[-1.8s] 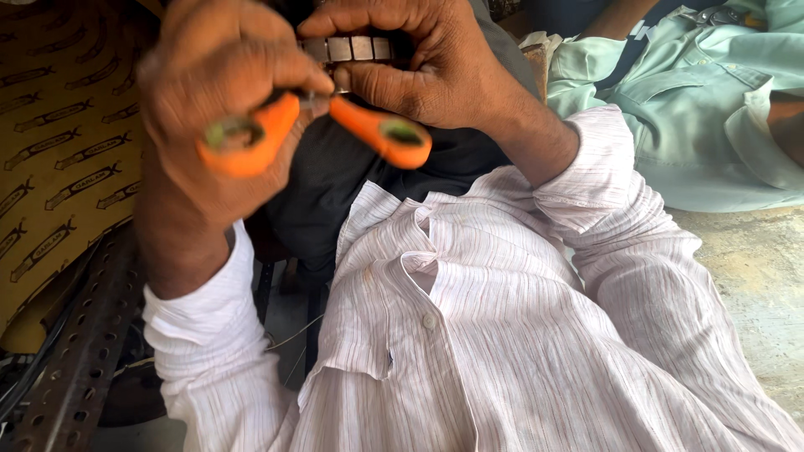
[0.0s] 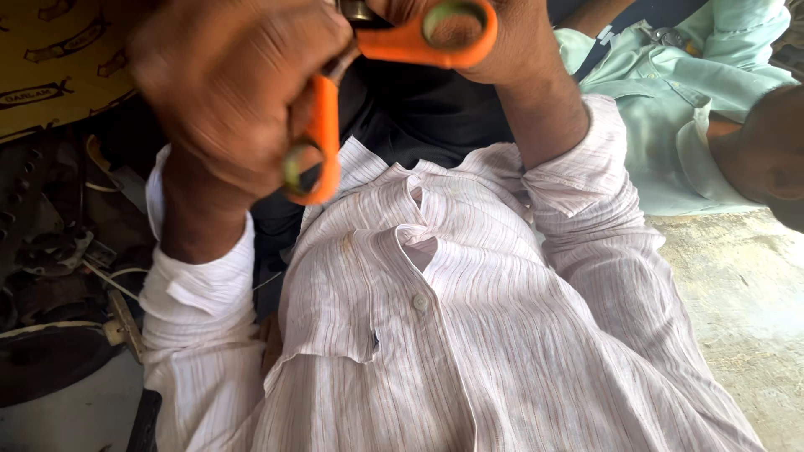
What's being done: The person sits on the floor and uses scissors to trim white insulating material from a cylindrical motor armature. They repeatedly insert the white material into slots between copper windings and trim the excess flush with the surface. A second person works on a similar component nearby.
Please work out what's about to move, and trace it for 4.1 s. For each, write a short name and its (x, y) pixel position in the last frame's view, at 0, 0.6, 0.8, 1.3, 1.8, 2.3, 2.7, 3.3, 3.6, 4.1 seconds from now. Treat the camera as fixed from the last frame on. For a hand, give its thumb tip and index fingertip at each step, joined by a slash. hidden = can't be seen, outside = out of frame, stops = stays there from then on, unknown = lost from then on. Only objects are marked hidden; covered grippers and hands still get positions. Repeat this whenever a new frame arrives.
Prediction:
orange-handled scissors: (352, 65) (371, 104) (442, 146) (460, 135) (473, 141) (462, 156) (425, 111) (414, 115) (417, 109) (414, 126)
small white insulation piece: hidden hidden hidden hidden hidden hidden (376, 56) (385, 65) (384, 75) (372, 85)
left hand: (336, 34)/(309, 14) (372, 139)/(364, 74) (425, 157)/(410, 130) (361, 65)/(347, 92) unknown

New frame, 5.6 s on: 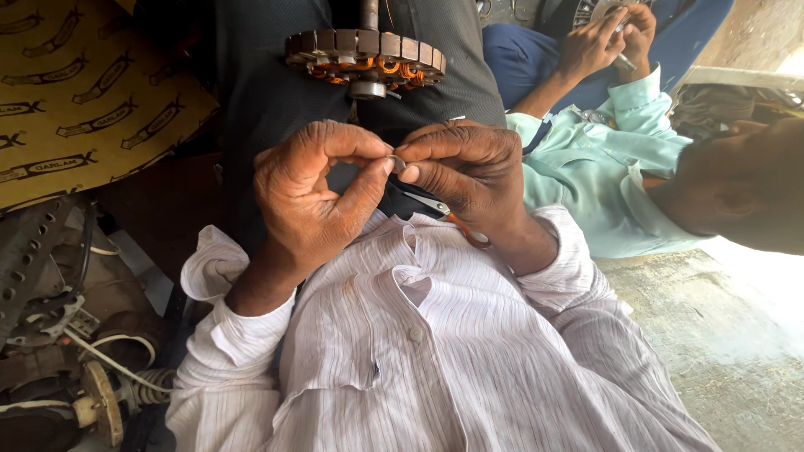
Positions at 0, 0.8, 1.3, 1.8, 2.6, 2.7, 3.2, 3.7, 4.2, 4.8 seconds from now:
copper-wound motor armature with shaft: (366, 53) (366, 53) (388, 61) (385, 73) (387, 76) (385, 72) (380, 67) stops
orange-handled scissors: (450, 215) (461, 217) (468, 219) stops
small white insulation piece: (396, 162) (381, 140) (373, 74) (392, 84) (403, 79) (402, 75) (402, 71) (402, 73) (372, 101) hidden
left hand: (387, 157)/(375, 149) (388, 141)/(366, 127) (365, 79)/(364, 72) (389, 86)/(391, 86) (398, 85)/(404, 81) (397, 81)/(405, 79) (395, 77)/(404, 74) (401, 79)/(401, 71) (356, 104)/(360, 103) (345, 90)/(336, 56)
right hand: (407, 175)/(405, 159) (401, 152)/(392, 137) (415, 97)/(427, 27) (414, 92)/(410, 47) (411, 94)/(414, 55) (410, 93)/(413, 61) (403, 90)/(415, 75) (405, 89)/(408, 63) (410, 90)/(409, 57) (405, 94)/(403, 66)

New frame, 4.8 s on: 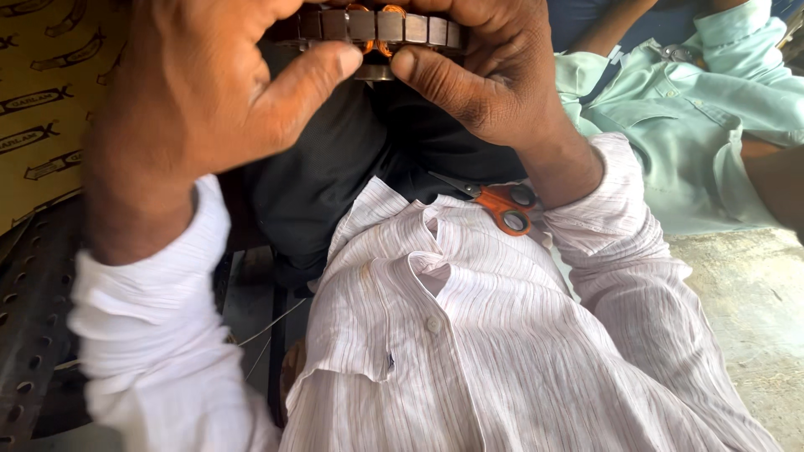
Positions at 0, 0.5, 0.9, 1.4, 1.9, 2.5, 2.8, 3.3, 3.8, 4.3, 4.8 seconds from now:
copper-wound motor armature with shaft: (371, 29) (395, 43) (387, 39) (365, 35) (371, 29) (370, 30) (374, 30) (383, 26) (382, 26) (365, 30) (353, 34)
small white insulation piece: hidden hidden hidden hidden (320, 40) (359, 50) (362, 54) (371, 37) (369, 42) (251, 52) hidden
left hand: (323, 65)/(309, 22) (369, 68)/(350, 32) (358, 61)/(331, 39) (290, 72)/(267, 73) (343, 64)/(326, 49) (352, 58)/(361, 50) (350, 58)/(362, 54) (358, 45)/(370, 35) (348, 47)/(351, 50) (249, 54)/(241, 43) (197, 42)/(218, 44)
right hand: (398, 65)/(394, 28) (391, 77)/(398, 40) (392, 55)/(407, 53) (395, 56)/(410, 14) (391, 66)/(400, 12) (390, 70)/(401, 38) (393, 68)/(402, 37) (392, 60)/(402, 36) (414, 73)/(445, 20) (399, 83)/(400, 46) (406, 79)/(421, 32)

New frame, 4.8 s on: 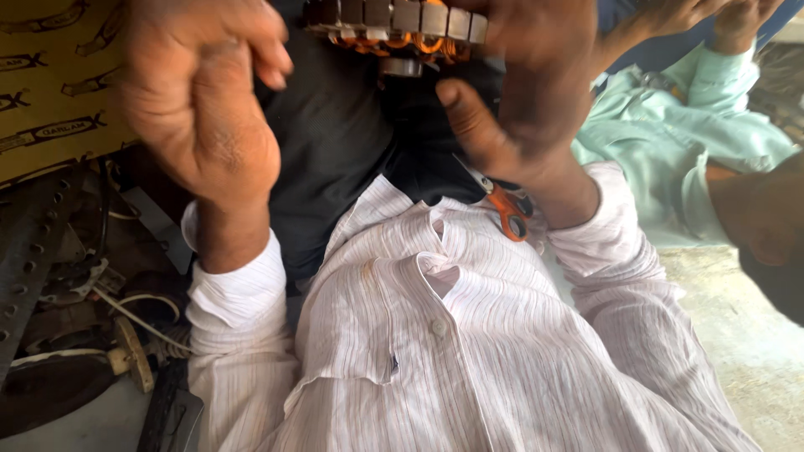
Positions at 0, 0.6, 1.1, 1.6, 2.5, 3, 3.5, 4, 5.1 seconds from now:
copper-wound motor armature with shaft: (396, 23) (433, 15) (437, 25) (388, 59) (409, 92) (407, 99) (402, 84) (399, 84) (399, 91)
small white insulation piece: hidden hidden hidden hidden hidden hidden hidden (244, 103) (398, 110)
left hand: (229, 16)/(250, 20) (367, 34)/(359, 12) (421, 44)/outside (276, 19)/(337, 28) (392, 119)/(376, 87) (398, 124)/(372, 91) (394, 109)/(380, 67) (266, 90)/(272, 86) (397, 120)/(397, 114)
right hand: (444, 77)/(470, 29) (439, 57)/(452, 37) (435, 64)/(443, 12) (459, 223)/(457, 103) (413, 132)/(412, 80) (409, 127)/(408, 91) (406, 113)/(407, 88) (412, 111)/(408, 79) (412, 117)/(414, 76)

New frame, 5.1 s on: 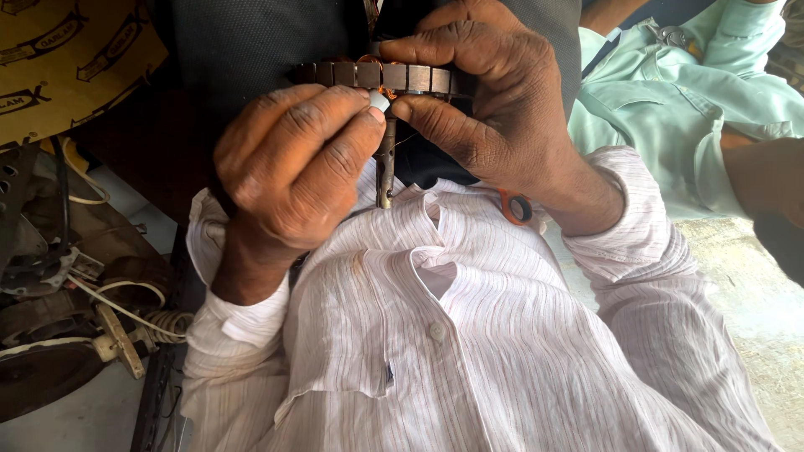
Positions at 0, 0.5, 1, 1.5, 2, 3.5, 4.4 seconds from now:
copper-wound motor armature with shaft: (379, 78) (379, 77) (381, 83) (380, 77) (371, 84) (370, 114) (407, 127)
left hand: (378, 113)/(377, 107) (380, 105)/(381, 101) (389, 105)/(380, 103) (387, 100)/(386, 92) (368, 117)/(328, 62) (377, 155)/(369, 140) (393, 140)/(368, 129)
right hand: (395, 108)/(397, 60) (394, 110)/(394, 60) (391, 115)/(395, 61) (390, 109)/(395, 53) (392, 118)/(392, 66) (389, 170)/(398, 112) (402, 180)/(435, 80)

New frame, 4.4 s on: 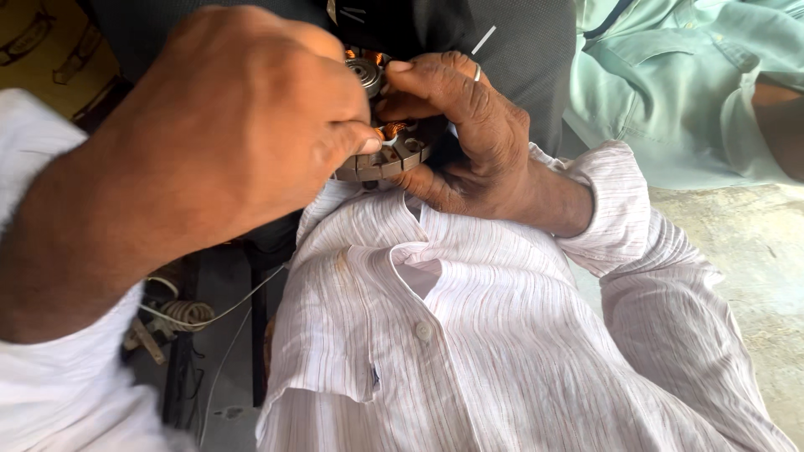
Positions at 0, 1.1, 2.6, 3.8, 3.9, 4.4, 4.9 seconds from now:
copper-wound motor armature with shaft: (379, 123) (355, 117) (353, 78) (366, 43) (367, 46) (360, 86) (371, 64)
left hand: (367, 137)/(340, 127) (360, 149)/(344, 125) (329, 97)/(303, 67) (354, 64)/(374, 62) (354, 85)/(365, 63) (312, 108)/(286, 66) (379, 82)/(383, 82)
right hand: (378, 180)/(403, 72) (367, 182)/(368, 128) (381, 117)/(389, 69) (390, 89)/(365, 30) (396, 90)/(370, 30) (384, 124)/(378, 54) (380, 102)/(396, 55)

